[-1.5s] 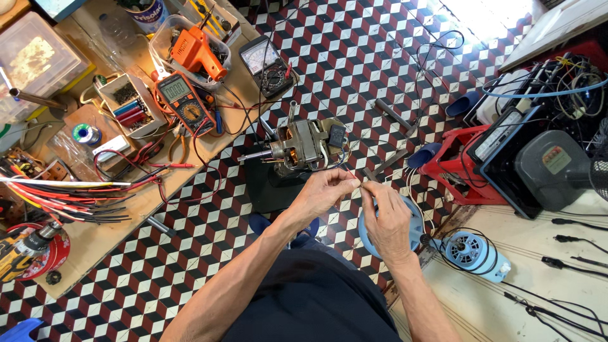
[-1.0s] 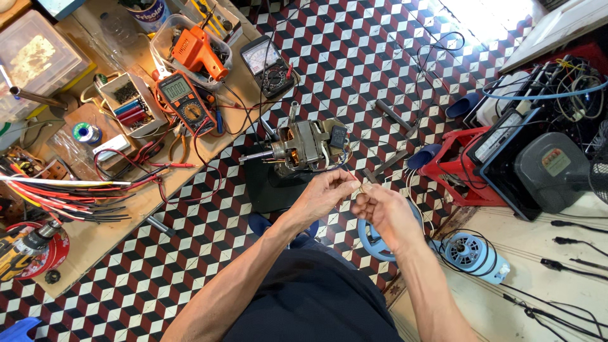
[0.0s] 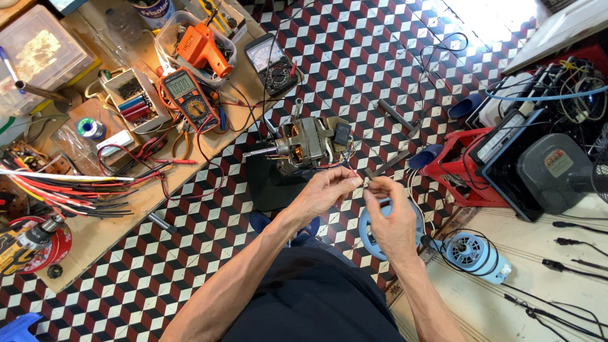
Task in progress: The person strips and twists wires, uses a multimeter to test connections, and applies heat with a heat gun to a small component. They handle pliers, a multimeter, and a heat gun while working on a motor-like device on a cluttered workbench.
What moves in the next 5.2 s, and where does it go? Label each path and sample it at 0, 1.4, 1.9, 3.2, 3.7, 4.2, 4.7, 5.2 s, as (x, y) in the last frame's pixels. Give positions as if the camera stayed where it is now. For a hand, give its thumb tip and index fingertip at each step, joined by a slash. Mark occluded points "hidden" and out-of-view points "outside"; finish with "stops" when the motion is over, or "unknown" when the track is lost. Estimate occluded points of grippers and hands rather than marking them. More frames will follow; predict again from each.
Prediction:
red and white motor lead wires: (359, 178) (358, 177) (353, 174) (353, 172) (355, 172) (354, 179) (344, 175) (344, 175)
left hand: (358, 181)/(359, 186) (358, 184)/(359, 186) (354, 182)/(357, 184) (353, 182)/(357, 183) (353, 183)/(356, 183) (351, 185)/(356, 181) (264, 188)/(270, 188) (96, 174)/(112, 170)
right hand: (368, 195)/(375, 184) (365, 188)/(368, 182) (365, 185)/(366, 178) (367, 183)/(368, 177) (399, 176)/(387, 179) (378, 198)/(371, 198) (288, 221)/(293, 239) (157, 192)/(160, 185)

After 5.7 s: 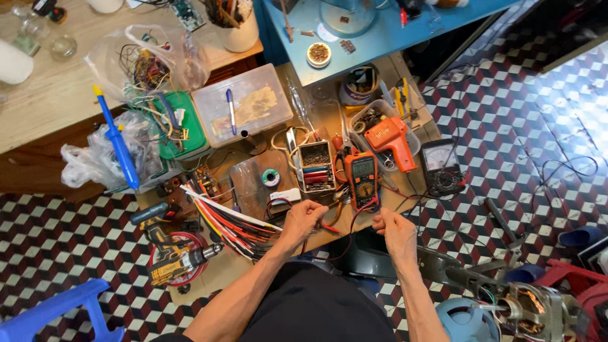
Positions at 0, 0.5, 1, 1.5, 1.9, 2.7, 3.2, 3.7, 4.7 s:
red-handled scissors: (346, 143) (346, 143) (348, 126) (343, 116) (353, 90) (486, 276) outside outside outside
red and white motor lead wires: (516, 285) (516, 285) (516, 285) (516, 285) (516, 285) (516, 285) (516, 285) (528, 302) (548, 313)
left hand: (325, 207)/(324, 213) (290, 230)/(291, 227) (291, 237)/(292, 234) (295, 234)/(297, 233) (300, 228)/(302, 226) (515, 283)/(516, 278) outside outside/(567, 326) outside
right hand: (386, 210)/(378, 216) (332, 203)/(335, 201) (341, 129)/(348, 134) (341, 124)/(345, 119) (346, 89)/(350, 92) (504, 327)/(532, 310) outside outside outside

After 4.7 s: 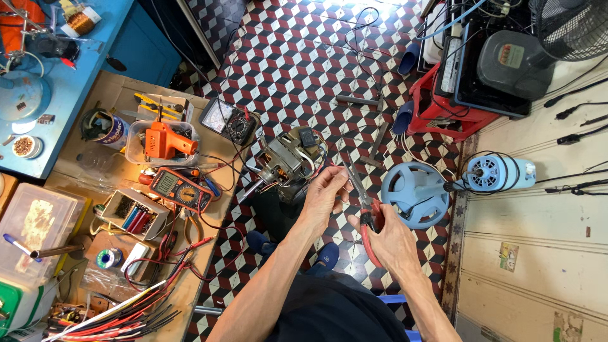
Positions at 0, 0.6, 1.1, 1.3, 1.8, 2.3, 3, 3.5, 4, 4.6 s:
red-handled scissors: (364, 204) (364, 202) (391, 206) (377, 213) (368, 207) (369, 209) (285, 249) (135, 188) (108, 171) (108, 171)
orange soldering gun: (165, 142) (165, 142) (165, 142) (165, 142) (165, 142) (165, 142) (165, 142) (165, 142) (171, 145) (177, 146)
small round white flux tin: (27, 147) (27, 147) (27, 147) (27, 147) (27, 147) (27, 147) (27, 147) (27, 147) (27, 147) (43, 149)
red and white motor lead wires: (339, 169) (342, 169) (342, 167) (343, 167) (343, 168) (342, 170) (311, 173) stops
left hand: (344, 172)/(349, 173) (345, 172)/(350, 176) (348, 171)/(355, 172) (350, 172)/(354, 172) (348, 173)/(354, 175) (349, 174)/(353, 177) (296, 229)/(303, 217) (108, 259)/(128, 255) (77, 264)/(98, 270) (17, 160)/outside
right hand: (350, 221)/(377, 222) (351, 219)/(377, 218) (377, 208)/(376, 219) (362, 220)/(379, 220) (353, 220)/(379, 216) (353, 221)/(377, 222) (299, 276)/(303, 259) (124, 205)/(143, 197) (151, 160)/(151, 139) (159, 154)/(155, 133)

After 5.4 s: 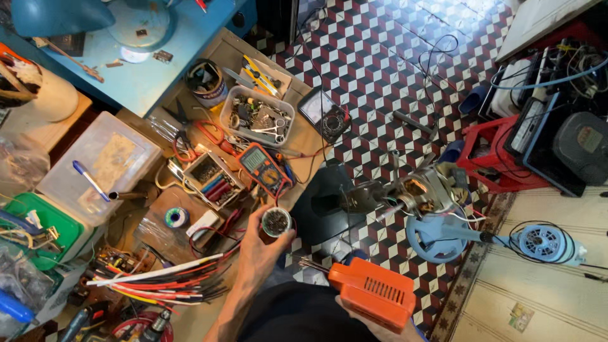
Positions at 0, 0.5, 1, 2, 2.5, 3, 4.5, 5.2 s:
orange soldering gun: (372, 292) (521, 298) (519, 276) (515, 273) (510, 273) (512, 270) (499, 265) (524, 270)
small round white flux tin: (275, 222) (410, 232) (443, 220) (448, 214) (446, 214) (443, 211) (436, 214) (447, 204)
left hand: (290, 233)/(272, 208) (447, 254)/(421, 221) (487, 245)/(466, 209) (490, 241)/(469, 203) (486, 241)/(468, 204) (485, 237)/(464, 201) (475, 238)/(451, 204) (473, 222)/(454, 194)
right hand: (374, 263)/(378, 238) (486, 281)/(491, 256) (507, 275)/(510, 252) (503, 277)/(509, 257) (496, 280)/(502, 261) (496, 278)/(501, 263) (488, 280)/(495, 261) (510, 270)/(503, 265)

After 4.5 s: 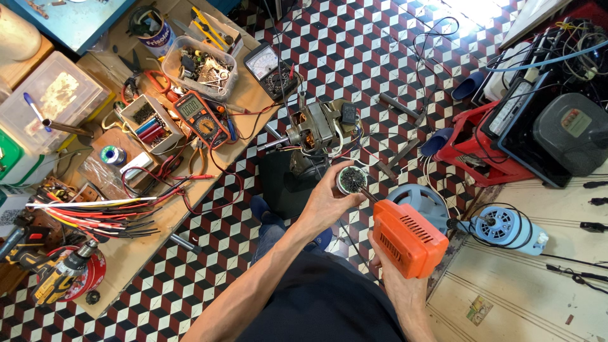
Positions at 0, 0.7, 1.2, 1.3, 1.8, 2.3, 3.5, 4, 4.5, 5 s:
orange soldering gun: (408, 237) (433, 242) (438, 238) (440, 235) (453, 221) (438, 207) (432, 212) (440, 213) (440, 206) (438, 231)
small round white flux tin: (351, 181) (375, 174) (371, 168) (371, 168) (380, 188) (374, 191) (386, 196) (392, 199) (388, 196) (374, 171)
red and white motor lead wires: (351, 158) (351, 158) (349, 155) (351, 155) (361, 160) (361, 160) (365, 154) (362, 161) stops
left hand: (365, 197)/(354, 164) (378, 187)/(372, 160) (364, 153)/(370, 154) (366, 154)/(369, 153) (369, 169)/(382, 170) (366, 174)/(377, 176) (373, 161)/(370, 158) (374, 180)/(380, 157) (377, 200)/(378, 195) (367, 171)/(370, 163)
right hand: (371, 240)/(384, 224) (394, 233)/(395, 230) (395, 227)/(399, 220) (396, 224)/(399, 220) (412, 209)/(417, 205) (399, 200)/(399, 193) (397, 203)/(407, 198) (402, 205)/(414, 197) (401, 201)/(419, 189) (399, 224)/(410, 214)

